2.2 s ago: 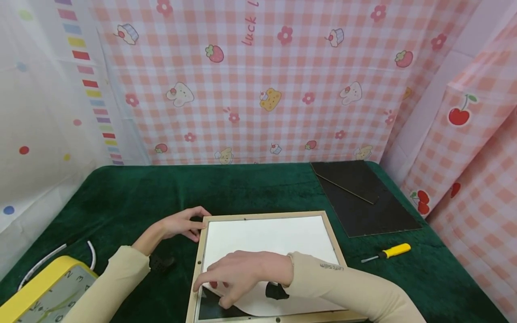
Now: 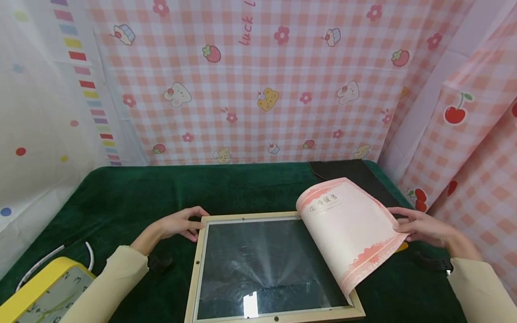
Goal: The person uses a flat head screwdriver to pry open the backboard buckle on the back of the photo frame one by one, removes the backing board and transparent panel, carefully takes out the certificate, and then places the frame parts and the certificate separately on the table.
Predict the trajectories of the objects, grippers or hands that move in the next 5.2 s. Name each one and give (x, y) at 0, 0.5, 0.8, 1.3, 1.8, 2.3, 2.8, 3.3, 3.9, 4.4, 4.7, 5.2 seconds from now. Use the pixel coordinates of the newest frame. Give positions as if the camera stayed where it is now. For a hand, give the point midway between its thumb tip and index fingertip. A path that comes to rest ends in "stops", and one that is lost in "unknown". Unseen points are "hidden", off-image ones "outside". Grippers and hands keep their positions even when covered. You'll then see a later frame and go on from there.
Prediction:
pink-bordered paper certificate: (349, 231) (352, 239) (348, 230) (317, 187) (281, 174) (260, 174) (260, 184) stops
left hand: (209, 218) (209, 218) (209, 218) (208, 218) (203, 222) (202, 226) (202, 227) (202, 227) (203, 226) (204, 225) (204, 224) (203, 216)
right hand: (382, 215) (402, 217) (398, 210) (367, 185) (328, 177) (305, 177) (303, 185) (304, 189) (276, 221) (244, 306) (241, 315) (240, 313)

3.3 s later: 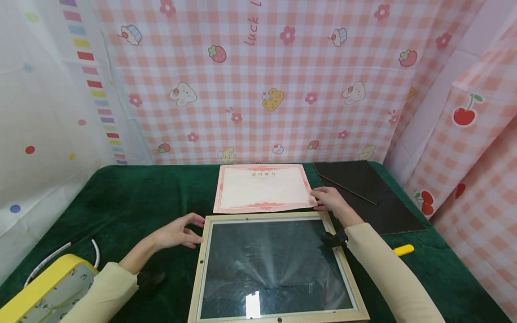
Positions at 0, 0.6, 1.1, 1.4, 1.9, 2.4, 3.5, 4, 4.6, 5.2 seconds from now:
transparent plastic panel: (273, 266) (273, 266) (273, 266) (273, 266) (273, 266) (273, 266) (271, 256) (272, 255) (284, 247) (331, 229)
left hand: (206, 227) (207, 226) (208, 225) (208, 224) (207, 216) (209, 213) (210, 211) (212, 212) (211, 217) unknown
right hand: (309, 190) (280, 222) (247, 306) (244, 316) (244, 313) (247, 315) (202, 293) (205, 287) (235, 239) (322, 182)

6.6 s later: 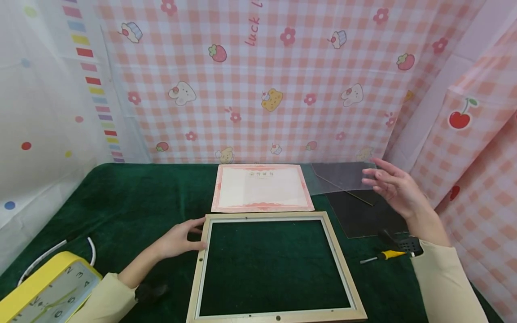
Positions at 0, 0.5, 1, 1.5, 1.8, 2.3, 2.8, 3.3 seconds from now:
transparent plastic panel: (309, 179) (282, 184) (253, 187) (213, 187) (190, 189) (169, 189) (160, 189) (152, 190)
left hand: (209, 227) (205, 251) (203, 271) stops
right hand: (367, 165) (334, 179) (303, 178) (266, 177) (242, 178) (217, 186) (207, 189) (201, 191)

